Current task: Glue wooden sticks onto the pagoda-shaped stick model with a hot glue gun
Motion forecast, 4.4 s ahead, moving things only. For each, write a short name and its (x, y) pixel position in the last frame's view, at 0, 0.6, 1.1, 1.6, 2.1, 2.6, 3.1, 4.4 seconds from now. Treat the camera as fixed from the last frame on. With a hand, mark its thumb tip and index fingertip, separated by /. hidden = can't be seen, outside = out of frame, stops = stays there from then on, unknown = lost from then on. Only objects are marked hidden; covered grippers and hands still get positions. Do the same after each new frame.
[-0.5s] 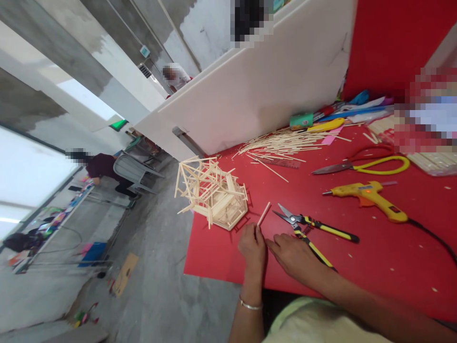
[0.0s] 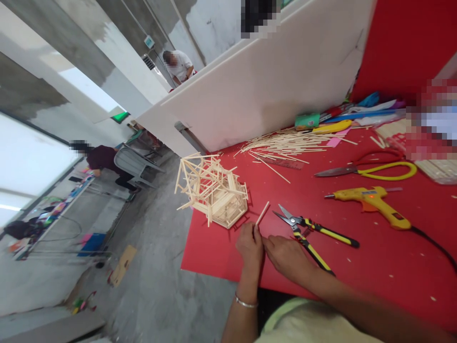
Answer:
thin wooden stick: (261, 216) (261, 217) (261, 216) (259, 216) (256, 215) (250, 213) (246, 211) (239, 230)
black and yellow snips: (305, 230) (305, 230) (305, 230) (305, 230) (305, 230) (305, 230) (299, 236) (273, 256)
right hand: (270, 247)/(264, 243) (269, 247)/(265, 243) (275, 248)/(266, 247) (287, 238)/(285, 225) (289, 237)/(283, 229) (318, 257)/(309, 227) (326, 256)/(309, 227) (304, 272)/(280, 259)

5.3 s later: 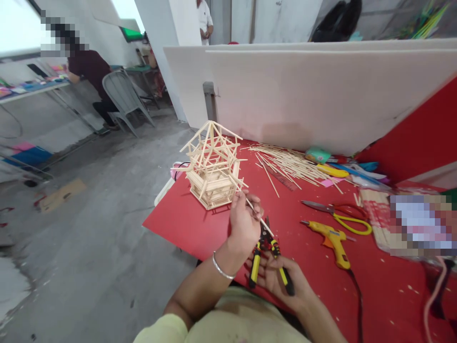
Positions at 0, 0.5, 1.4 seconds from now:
black and yellow snips: (268, 252) (275, 253) (263, 238)
left hand: (245, 189)/(246, 195) (247, 189)/(247, 193) (245, 217)/(245, 224)
right hand: (271, 266)/(263, 254) (271, 265)/(265, 255) (267, 256)/(260, 221)

